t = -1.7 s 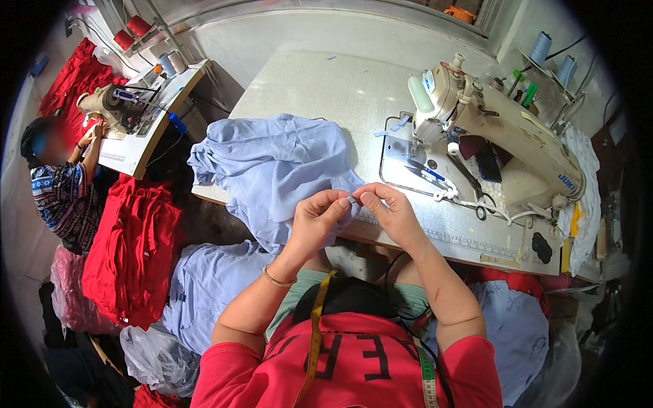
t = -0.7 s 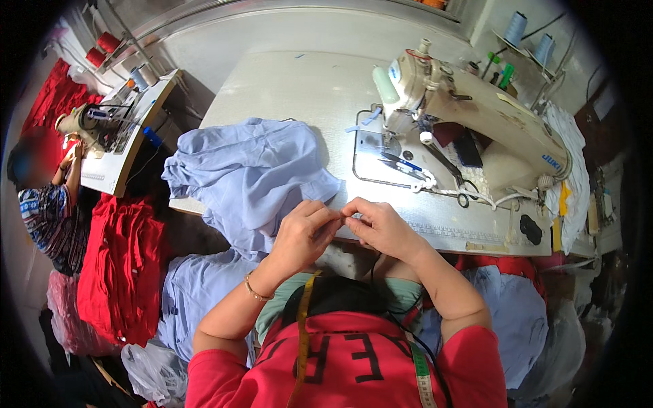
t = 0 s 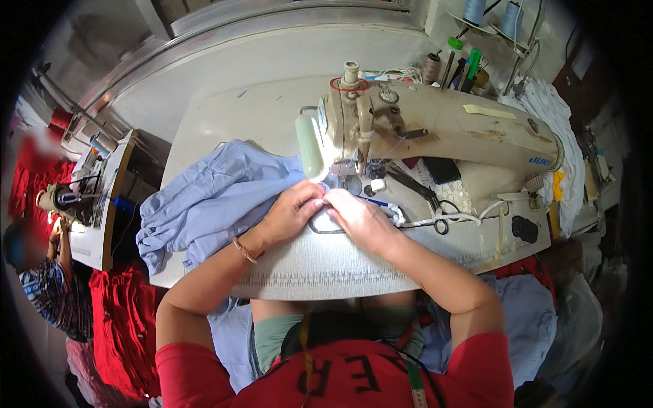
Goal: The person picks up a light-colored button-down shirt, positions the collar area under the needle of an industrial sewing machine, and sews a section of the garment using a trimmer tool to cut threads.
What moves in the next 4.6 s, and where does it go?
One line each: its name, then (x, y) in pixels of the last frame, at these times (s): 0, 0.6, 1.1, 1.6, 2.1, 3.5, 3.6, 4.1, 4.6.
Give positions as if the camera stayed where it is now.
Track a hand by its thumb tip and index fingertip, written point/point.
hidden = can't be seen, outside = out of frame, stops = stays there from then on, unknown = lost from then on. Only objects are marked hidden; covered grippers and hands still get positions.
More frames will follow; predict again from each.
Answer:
light blue button-down shirt: (222, 201) (232, 187) stops
left hand: (321, 204)/(322, 202) (331, 207)/(332, 201) (331, 227)/(340, 216) (329, 232)/(338, 220) (334, 218)/(338, 210) (337, 221)/(337, 209) (332, 224)/(332, 214) (328, 228)/(338, 218) (329, 229)/(340, 218)
right hand: (335, 214)/(330, 203) (372, 211)/(366, 202) (363, 211)/(358, 206) (363, 229)/(352, 218) (366, 226)/(354, 217) (369, 225)/(356, 219) (369, 224)/(355, 219) (368, 223)/(355, 218) (368, 221)/(352, 214)

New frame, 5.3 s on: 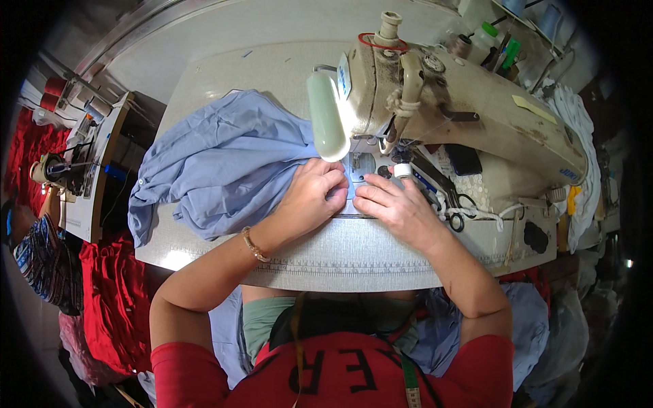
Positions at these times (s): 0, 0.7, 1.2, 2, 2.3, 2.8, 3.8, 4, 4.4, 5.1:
left hand: (341, 194)/(344, 181) (344, 171)/(347, 159) (344, 167)/(347, 158) (335, 180)/(348, 169) (334, 178)/(349, 168) (335, 181)/(349, 170) (334, 178)/(349, 170) (334, 178)/(351, 169) (329, 166)/(344, 160) (352, 149)/(352, 130)
right hand: (373, 211)/(361, 202) (381, 189)/(364, 177) (390, 185)/(363, 172) (384, 186)/(366, 172) (384, 186)/(366, 173) (401, 194)/(385, 180) (515, 220)/(518, 200) (518, 218)/(527, 198) (570, 177)/(581, 167) (576, 182)/(570, 173)

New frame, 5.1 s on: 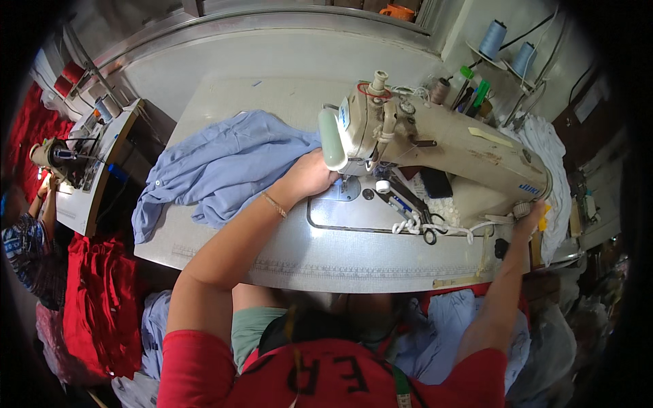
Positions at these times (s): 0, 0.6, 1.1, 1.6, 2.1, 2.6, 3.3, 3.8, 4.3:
light blue button-down shirt: (231, 166) (212, 178) (217, 180) (219, 179) (217, 189) (214, 200) stops
black and blue thread snips: (397, 203) (397, 203) (358, 206) (319, 202) (332, 216) (314, 229) (318, 232) (311, 246) (306, 245)
left hand: (340, 174)/(341, 158) (300, 189)/(299, 181) (307, 199)/(306, 194) (308, 202)/(307, 195) (299, 226)/(299, 215) (288, 243)/(293, 234) (297, 246)/(297, 237) (297, 238)/(302, 235) (292, 236)/(300, 238)
right hand: (543, 198)/(538, 191) (460, 203)/(469, 187) (367, 210)/(367, 200) (324, 209)/(336, 203) (322, 233)/(329, 199) (308, 242)/(303, 212) (307, 245)/(307, 220) (316, 252)/(323, 240) (311, 251)/(318, 239)

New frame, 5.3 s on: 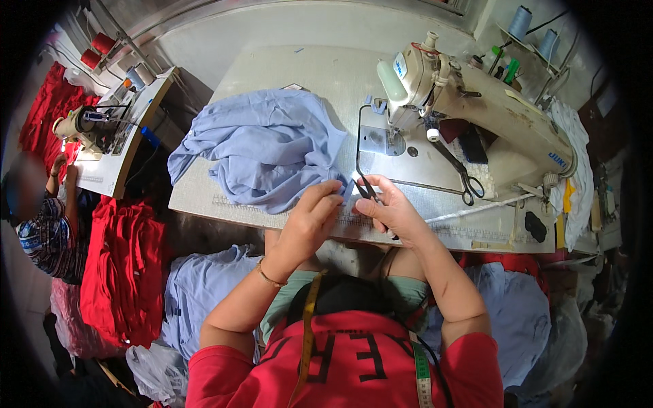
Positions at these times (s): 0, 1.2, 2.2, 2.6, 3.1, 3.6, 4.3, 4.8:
black and blue thread snips: (368, 192) (365, 198) (359, 205) (400, 180) (432, 174) stops
left hand: (335, 212)/(339, 198) (343, 196)/(340, 206) (348, 200)/(343, 213) (342, 204)/(336, 214) (334, 220)/(329, 219) (323, 199)/(323, 185) (306, 197)/(307, 185) (309, 199)/(308, 185)
right hand: (357, 205)/(358, 187) (362, 211)/(355, 201) (355, 211)/(350, 210) (392, 185)/(392, 185) (382, 191)/(376, 180) (374, 175)/(371, 179) (382, 186)/(384, 179) (413, 175)/(411, 182)

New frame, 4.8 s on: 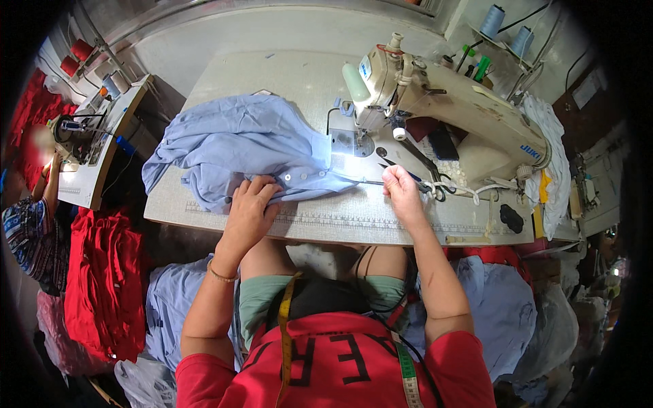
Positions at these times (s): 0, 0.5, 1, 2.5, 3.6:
light blue button-down shirt: (243, 149) (239, 155) (241, 156) (241, 195) (246, 249)
black and blue thread snips: (402, 170) (402, 170) (371, 191) (409, 175) (409, 175)
left hand: (279, 203)/(278, 189) (339, 209)/(339, 202) (327, 201)/(331, 198) (254, 196)/(242, 187) (258, 173)/(252, 169)
right hand: (382, 174)/(380, 181) (357, 200)/(361, 194) (376, 200)/(375, 189) (337, 223)/(328, 218) (273, 251)/(272, 235)

